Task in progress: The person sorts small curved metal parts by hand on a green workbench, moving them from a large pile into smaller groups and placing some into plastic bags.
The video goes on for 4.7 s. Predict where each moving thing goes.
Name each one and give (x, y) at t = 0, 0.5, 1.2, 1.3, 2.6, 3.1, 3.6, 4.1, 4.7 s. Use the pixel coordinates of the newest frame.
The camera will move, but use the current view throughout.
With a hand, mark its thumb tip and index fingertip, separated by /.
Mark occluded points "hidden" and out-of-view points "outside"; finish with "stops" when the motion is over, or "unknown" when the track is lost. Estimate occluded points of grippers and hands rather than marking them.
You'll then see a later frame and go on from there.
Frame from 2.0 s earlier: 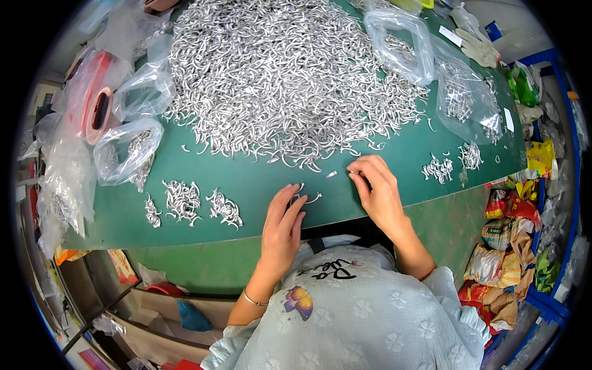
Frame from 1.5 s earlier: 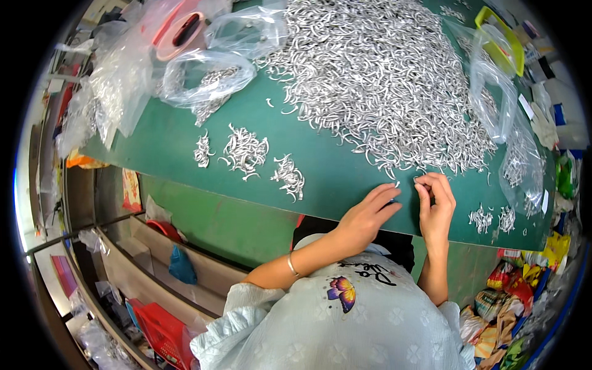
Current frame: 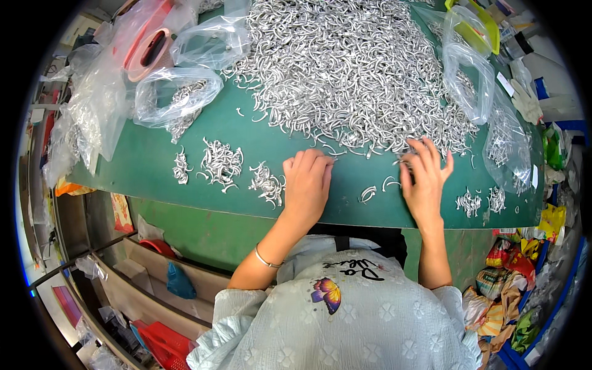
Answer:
small cluster of curved metal parts: (368, 194) (368, 194) (368, 194) (368, 194) (370, 199) (371, 200) (376, 205) (373, 203) (371, 199)
left hand: (329, 169)/(331, 160) (323, 170)/(326, 161) (308, 189)/(306, 183) (320, 192)/(319, 182) (361, 204)/(368, 194) (361, 206)/(368, 196) (369, 208)/(378, 194) (361, 208)/(369, 197) (358, 205)/(365, 196)
right hand: (405, 165)/(404, 158) (394, 159)/(393, 147) (403, 184)/(405, 172) (402, 187)/(405, 177) (425, 171)/(430, 164) (392, 189)/(399, 179) (383, 196)/(385, 188) (402, 196)/(407, 192) (429, 182)/(433, 183)

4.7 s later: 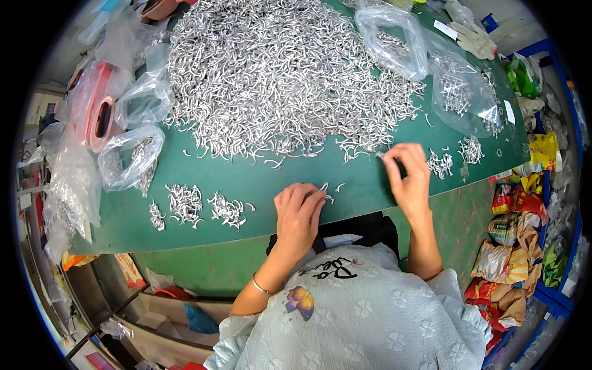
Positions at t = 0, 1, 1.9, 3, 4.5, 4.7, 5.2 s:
handful of curved metal parts: hidden hidden (318, 191) (318, 191) (378, 183) (452, 170) hidden
left hand: (320, 204)/(323, 193) (336, 207)/(333, 192) (253, 206)/(249, 195) (309, 209)/(306, 191) (373, 201)/(381, 185) (332, 184)/(341, 173) (328, 176)/(335, 170)
right hand: (385, 158)/(390, 158) (343, 196)/(341, 193) (347, 195)/(357, 190) (357, 198)/(359, 172) (386, 165)/(373, 163) (465, 153)/(459, 150) (475, 138)/(473, 134)

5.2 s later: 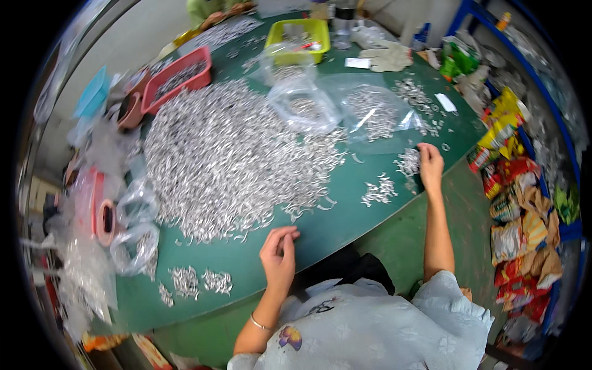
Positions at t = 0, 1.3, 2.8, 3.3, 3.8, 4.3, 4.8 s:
left hand: (288, 235)/(292, 229) (272, 246)/(269, 230) (272, 250)/(262, 235) (248, 235)/(245, 224) (264, 250)/(256, 238) (279, 254)/(275, 239) (273, 248)/(264, 235)
right hand: (422, 146)/(419, 144) (294, 255)/(285, 237) (323, 201)/(318, 194) (317, 212)/(311, 208) (309, 218)/(302, 214) (286, 232)/(273, 213) (278, 214)/(269, 194)

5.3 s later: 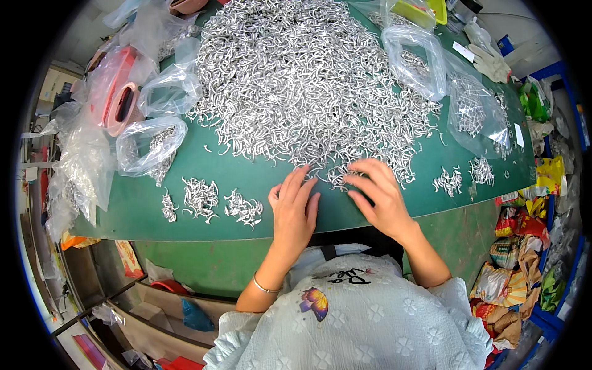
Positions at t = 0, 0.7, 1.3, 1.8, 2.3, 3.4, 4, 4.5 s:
left hand: (315, 197)/(315, 180) (316, 198)/(317, 184) (352, 193)/(361, 173) (320, 170)/(323, 167) (308, 171)/(306, 143) (314, 207)/(315, 184) (301, 208)/(313, 186) (307, 201)/(310, 191)
right hand: (349, 198)/(346, 175) (355, 166)/(357, 156) (368, 186)/(368, 167) (346, 196)/(348, 182) (338, 189)/(333, 175) (355, 194)/(349, 173) (344, 183)/(338, 170) (339, 170)/(338, 152)

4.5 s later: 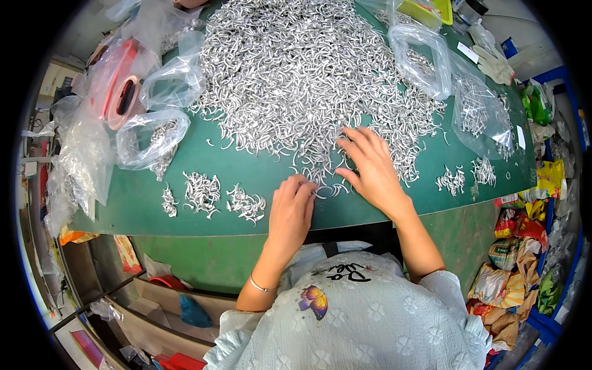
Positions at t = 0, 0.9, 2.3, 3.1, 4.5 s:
left hand: (310, 198)/(314, 187) (311, 194)/(313, 165) (304, 202)/(307, 187) (319, 216)/(318, 210) (318, 217)/(320, 205)
right hand: (343, 167)/(343, 149) (369, 179)/(375, 148) (353, 185)/(355, 168) (345, 184)/(345, 173) (346, 190)/(346, 183)

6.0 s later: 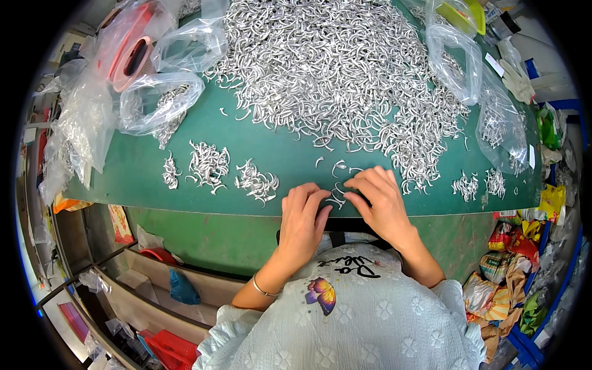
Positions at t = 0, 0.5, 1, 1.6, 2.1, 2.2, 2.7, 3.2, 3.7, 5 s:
left hand: (327, 210)/(328, 192) (324, 185)/(320, 178) (333, 211)/(333, 201) (329, 213)/(330, 205) (334, 213)/(341, 197) (334, 214)/(342, 199) (332, 212)/(342, 199) (332, 212)/(340, 200) (330, 212)/(338, 201) (333, 211)/(343, 197)
right hand: (348, 195)/(349, 186) (352, 203)/(354, 197) (347, 173)/(352, 166) (343, 185)/(343, 181) (347, 172)/(345, 150) (355, 181)/(352, 166) (353, 162)/(356, 150) (341, 159)/(349, 150) (351, 167)/(356, 164) (344, 159)/(348, 150)

